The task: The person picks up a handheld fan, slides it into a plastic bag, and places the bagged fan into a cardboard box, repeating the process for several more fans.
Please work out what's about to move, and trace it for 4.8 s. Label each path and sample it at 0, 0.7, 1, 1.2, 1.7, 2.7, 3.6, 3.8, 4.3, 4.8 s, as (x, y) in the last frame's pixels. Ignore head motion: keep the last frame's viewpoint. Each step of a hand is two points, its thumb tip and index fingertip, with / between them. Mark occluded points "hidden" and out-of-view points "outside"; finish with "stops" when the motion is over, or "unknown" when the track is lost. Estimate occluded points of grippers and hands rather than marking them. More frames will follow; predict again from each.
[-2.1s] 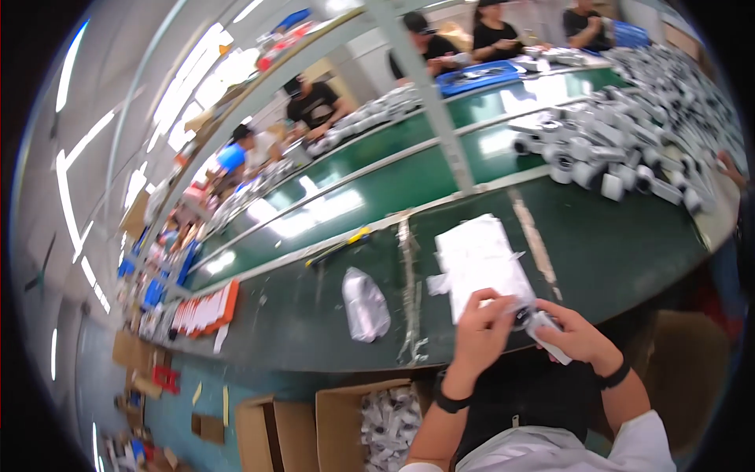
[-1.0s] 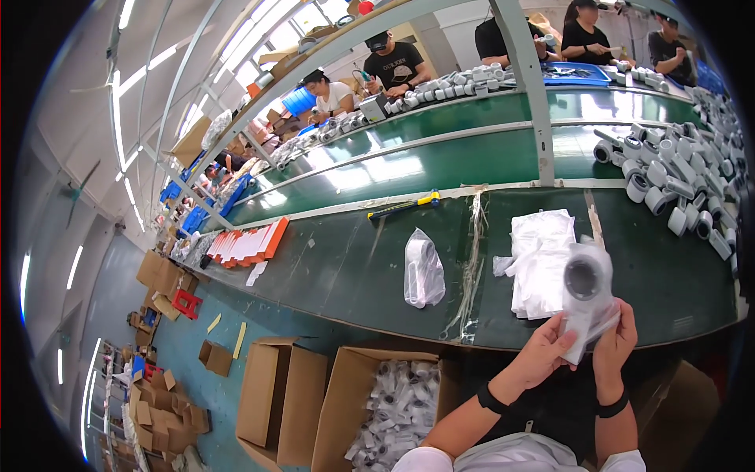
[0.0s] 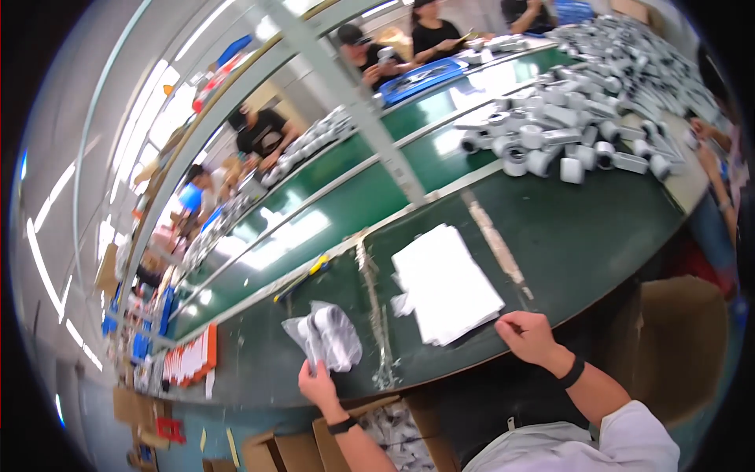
white handheld fan: hidden hidden hidden hidden (528, 131) (505, 143) (518, 278) (516, 281) (509, 284) (521, 277)
clear plastic bag: hidden hidden hidden hidden hidden hidden hidden (450, 292) (466, 290) (472, 304)
left hand: (316, 360)/(308, 362) (385, 348)/(387, 348) (390, 353)/(387, 355) (389, 356)/(386, 358) (387, 362)/(386, 365) (393, 348)/(393, 350) (459, 313)/(454, 310) (452, 304)/(448, 302) (477, 316)/(478, 314) (462, 325)/(460, 315)
right hand: (500, 325)/(501, 323) (578, 186)/(583, 167) (539, 156)/(548, 134) (532, 133)/(543, 121) (522, 138)/(535, 123) (511, 166)/(516, 150) (523, 291)/(518, 282) (519, 296)/(518, 283) (489, 323)/(507, 291) (502, 314)/(520, 286)

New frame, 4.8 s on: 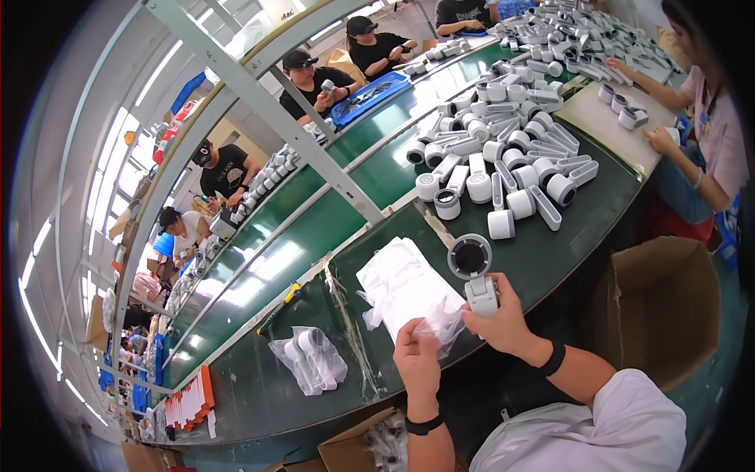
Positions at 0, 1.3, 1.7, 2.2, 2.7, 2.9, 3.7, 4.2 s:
white handheld fan: (475, 275) (467, 325) (471, 302) (462, 303) (463, 300) (451, 308) (380, 340) (276, 402)
clear plastic bag: (432, 309) (422, 310) (443, 278) (441, 289) (459, 298) (449, 308) (389, 339) (279, 400)
left hand: (426, 330)/(423, 321) (432, 328)/(431, 321) (462, 333)/(463, 330) (456, 338)/(460, 332) (470, 361)/(474, 352) (447, 347)/(437, 325) (418, 365)/(404, 344) (304, 411)/(288, 408)
right hand: (464, 313)/(476, 284) (488, 333)/(477, 296) (487, 312)/(482, 281) (484, 313)/(478, 288) (468, 320)/(470, 301) (460, 329)/(462, 313) (457, 355)/(465, 353) (461, 339)/(466, 335)

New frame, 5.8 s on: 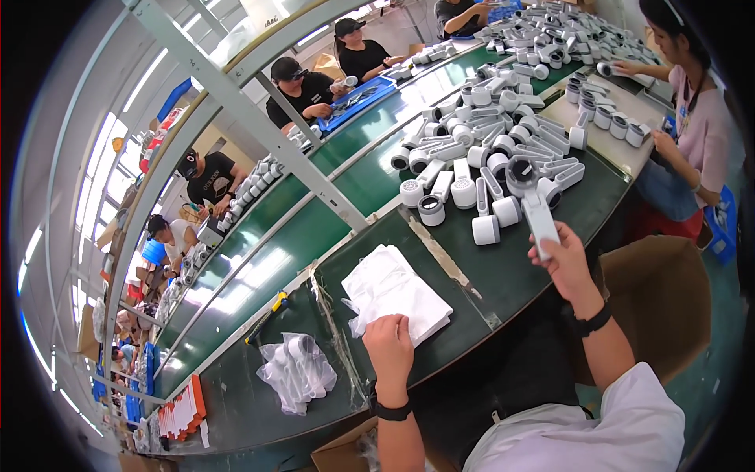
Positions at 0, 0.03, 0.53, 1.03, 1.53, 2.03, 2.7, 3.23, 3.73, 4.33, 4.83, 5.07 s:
white handheld fan: (532, 201) (532, 208) (462, 293) (466, 279) (494, 306) (464, 339) (462, 294) (413, 336) (246, 418) (269, 390) stops
clear plastic bag: hidden hidden (415, 310) (422, 304) (438, 310) (431, 298) (460, 296) (418, 339) (246, 416) (267, 390) stops
left hand: (407, 321)/(403, 320) (405, 320)/(402, 318) (427, 325)/(426, 323) (423, 329)/(419, 321) (429, 310)/(431, 308) (428, 319)/(429, 314) (488, 357)/(489, 348) (448, 358)/(441, 338) (282, 427)/(269, 425) (281, 404)/(272, 404) (413, 330)/(404, 321) (418, 324)/(409, 318)
right hand: (543, 238)/(541, 227) (540, 250)/(536, 235) (448, 338)/(456, 305) (461, 315)/(468, 296) (493, 339)/(494, 309) (487, 348)/(466, 313) (466, 316)/(475, 276) (447, 340)/(441, 320) (447, 348)/(447, 344) (444, 346)/(444, 342) (499, 204)/(492, 195) (488, 212)/(476, 211)

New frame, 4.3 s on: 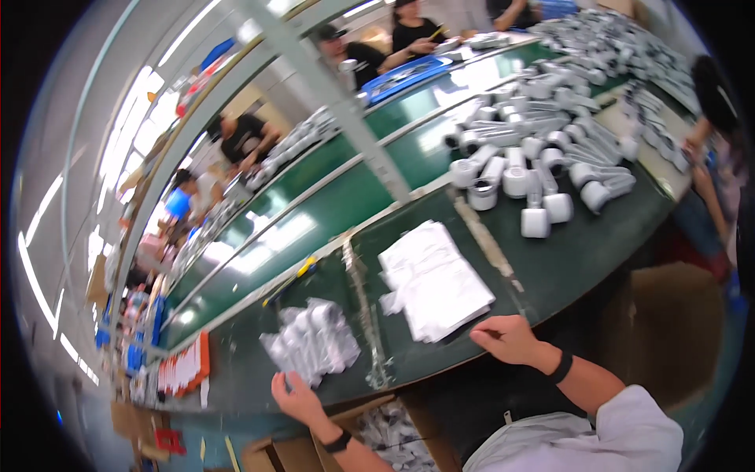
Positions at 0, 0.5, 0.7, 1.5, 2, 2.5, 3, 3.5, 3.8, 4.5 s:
white handheld fan: (534, 214) (534, 214) (534, 214) (528, 217) (512, 272) (497, 279) (514, 269) (526, 332) (501, 336) (501, 302)
clear plastic bag: hidden hidden hidden (437, 279) (445, 282) (448, 289) (457, 292) (462, 297) (463, 295) (471, 273)
left hand: (293, 373)/(283, 372) (449, 314)/(443, 303) (453, 308)/(445, 301) (430, 298)/(425, 295) (450, 301)/(449, 298) (451, 306)/(455, 303) (444, 308)/(446, 300) (455, 297)/(456, 293) (457, 302)/(459, 294) (480, 324)/(483, 314)
right hand: (476, 335)/(476, 331) (550, 199)/(545, 189) (536, 205)/(524, 202) (530, 203)/(526, 204) (502, 285)/(498, 271) (475, 310)/(485, 281) (493, 301)/(505, 275) (528, 349)/(524, 299) (514, 350)/(497, 300) (494, 316)/(494, 288)

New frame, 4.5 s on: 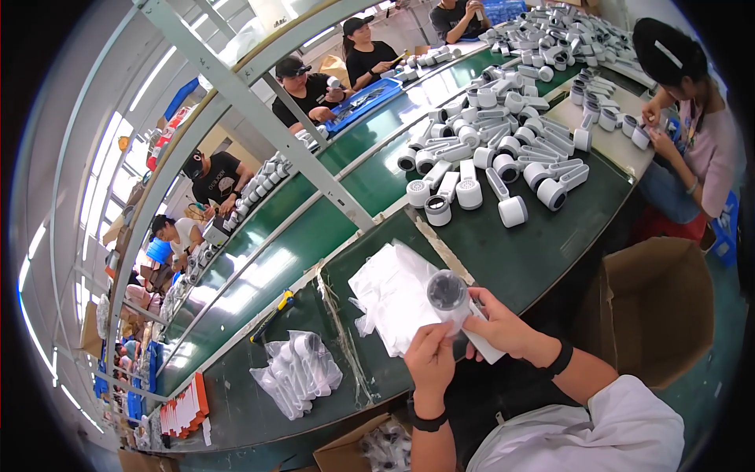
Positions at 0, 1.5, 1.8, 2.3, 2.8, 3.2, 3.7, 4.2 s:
white handheld fan: (301, 371) (301, 371) (301, 371) (295, 363) (295, 362) (295, 363) (295, 359) (294, 356)
white handheld fan: (461, 310) (261, 423) (269, 404) (261, 397) stops
clear plastic bag: (433, 287) (268, 422) (269, 404) (264, 398) stops
left hand: (448, 333)/(449, 324) (288, 438)/(282, 436) (281, 418)/(273, 422) (330, 376)/(295, 369) (319, 384)/(289, 375) (314, 386)/(291, 381) (316, 383)/(293, 375) (315, 379)/(295, 378)
right hand: (461, 324)/(460, 298) (454, 351)/(452, 342) stops

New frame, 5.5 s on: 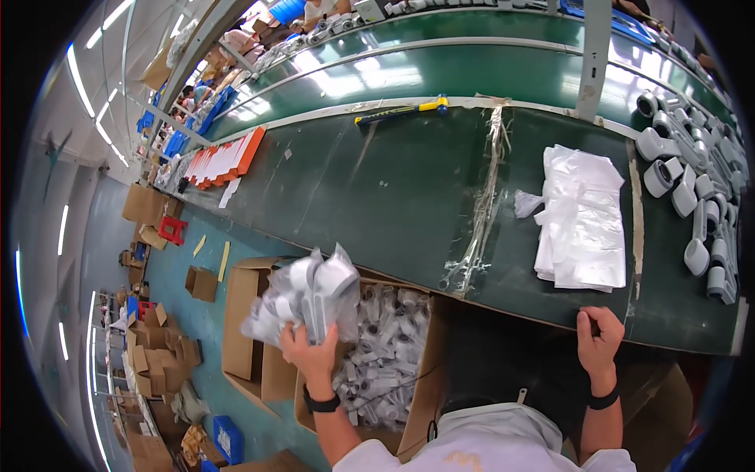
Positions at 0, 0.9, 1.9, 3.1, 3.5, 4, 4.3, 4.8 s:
white handheld fan in a clear bag: (335, 293) (388, 323) hidden hidden hidden hidden hidden hidden
white handheld fan: (310, 293) (375, 321) hidden hidden hidden hidden hidden hidden
white handheld fan: (293, 302) (365, 323) hidden hidden hidden hidden hidden hidden
white handheld fan: (277, 313) (358, 326) hidden hidden hidden hidden hidden hidden
white handheld fan: (264, 323) (353, 331) hidden hidden hidden hidden hidden hidden
white handheld fan: (697, 247) (697, 247) (697, 247) (680, 281) (646, 278) (650, 274) (649, 297) (616, 339)
clear plastic bag: (310, 291) (375, 321) hidden hidden hidden hidden hidden hidden
clear plastic bag: (293, 302) (365, 323) hidden hidden hidden hidden hidden hidden
clear plastic bag: (277, 313) (358, 326) hidden hidden hidden hidden hidden hidden
clear plastic bag: (263, 323) (353, 331) hidden hidden hidden hidden hidden hidden
clear plastic bag: hidden hidden hidden (590, 223) (602, 246) (600, 255) (607, 265) (614, 267)
left hand: (333, 329)/(307, 328) (395, 330)/(381, 325) (480, 253)/(479, 248) (578, 242)/(575, 236) (593, 270)/(592, 264) (589, 274)/(593, 260) (601, 263)/(602, 254) (612, 276)/(608, 263)
right hand: (582, 313)/(584, 313) (583, 323)/(595, 317) (651, 300)/(655, 290) (664, 296)/(665, 276) (603, 294)/(629, 273) (615, 291)/(637, 275) (614, 316)/(641, 297) (612, 359)/(626, 301)

